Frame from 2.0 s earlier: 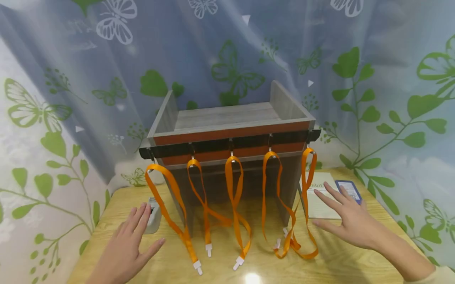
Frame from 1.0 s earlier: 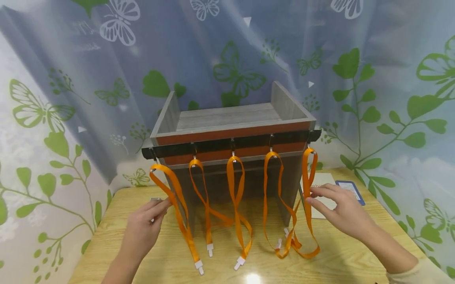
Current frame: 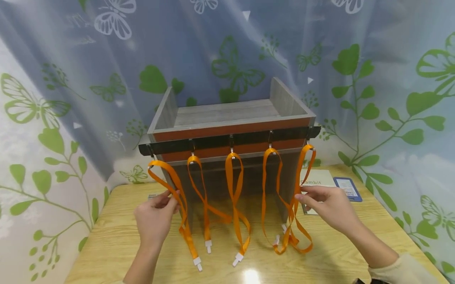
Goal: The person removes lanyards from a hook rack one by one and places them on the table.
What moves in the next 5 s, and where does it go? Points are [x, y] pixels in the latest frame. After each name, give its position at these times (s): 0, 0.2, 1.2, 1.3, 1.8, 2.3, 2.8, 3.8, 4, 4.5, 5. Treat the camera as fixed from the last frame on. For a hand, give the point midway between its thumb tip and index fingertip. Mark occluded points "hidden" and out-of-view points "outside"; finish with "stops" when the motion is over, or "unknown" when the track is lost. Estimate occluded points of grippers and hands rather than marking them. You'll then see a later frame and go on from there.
orange lanyard with white clip: [297, 197] [296, 196] [309, 179] [313, 174] [326, 175] [333, 169] [343, 180] [347, 215] [343, 221] [338, 228] [337, 232]
right hand: [294, 191] [292, 190] [305, 178] [311, 175] [332, 157] [345, 152] [353, 165] [356, 215] [354, 223] [352, 234] [351, 233]

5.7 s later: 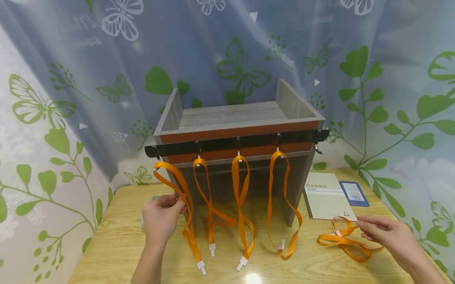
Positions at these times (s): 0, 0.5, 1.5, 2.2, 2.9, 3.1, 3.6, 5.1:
orange lanyard with white clip: [286, 201] [286, 201] [286, 201] [277, 200] [280, 193] [282, 189] [293, 206] [310, 234]
right hand: [349, 217] [331, 205] [292, 197] [269, 203] [273, 193] [279, 187] [295, 175] [312, 211]

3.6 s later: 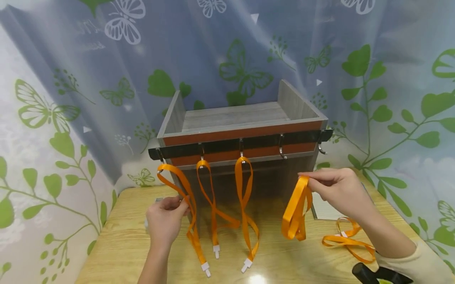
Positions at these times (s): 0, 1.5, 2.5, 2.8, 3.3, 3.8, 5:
orange lanyard with white clip: [297, 207] [315, 234] [309, 245] [308, 247] [301, 255] stops
right hand: [299, 176] [316, 212] [304, 226] [304, 227] [301, 228] [296, 216] [246, 206]

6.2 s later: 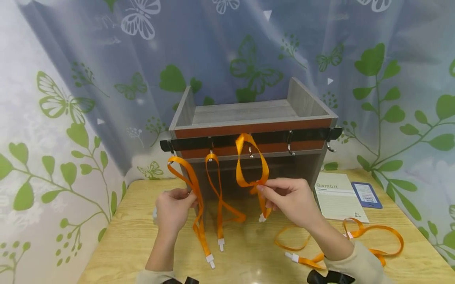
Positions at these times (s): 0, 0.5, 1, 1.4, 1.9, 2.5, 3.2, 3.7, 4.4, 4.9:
orange lanyard with white clip: [256, 181] [263, 204] [258, 216] [254, 237] [253, 243] [253, 253] stops
orange lanyard with white clip: [198, 195] [197, 195] [196, 195] [198, 195] [200, 194] [200, 195] [202, 194] [202, 195] [199, 197] [188, 173]
right hand: [257, 188] [256, 183] [253, 199] [251, 213] [252, 222] [255, 232] [257, 235] [259, 212] [274, 192] [301, 187]

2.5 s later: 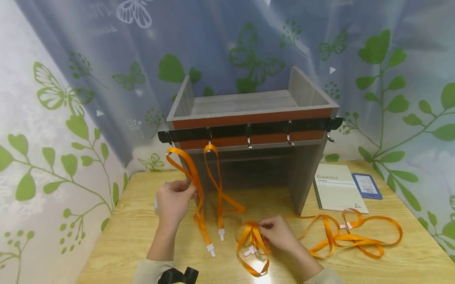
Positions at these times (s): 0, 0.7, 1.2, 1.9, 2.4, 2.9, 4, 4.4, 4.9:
orange lanyard with white clip: [220, 194] [220, 194] [220, 194] [220, 194] [220, 194] [220, 194] [217, 177] [205, 169] [181, 191]
orange lanyard with white clip: [198, 186] [197, 186] [197, 187] [196, 189] [189, 199] stops
left hand: [196, 182] [196, 182] [195, 182] [195, 183] [191, 183] [214, 178] [221, 176] [211, 170] [187, 187]
right hand: [255, 223] [256, 225] [258, 204] [273, 184] [300, 179] [301, 177] [302, 181] stops

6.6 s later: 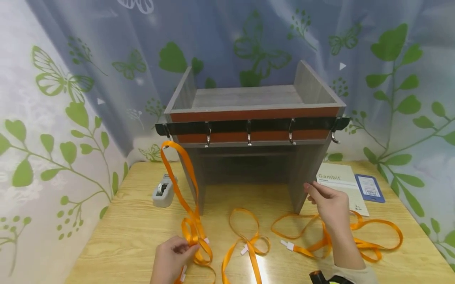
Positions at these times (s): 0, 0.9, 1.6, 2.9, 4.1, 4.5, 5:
orange lanyard with white clip: [185, 193] [185, 193] [185, 193] [190, 183] [132, 143] [127, 172] [145, 204]
left hand: [197, 243] [194, 223] [189, 184] [190, 175] [135, 148] [130, 176] [149, 205]

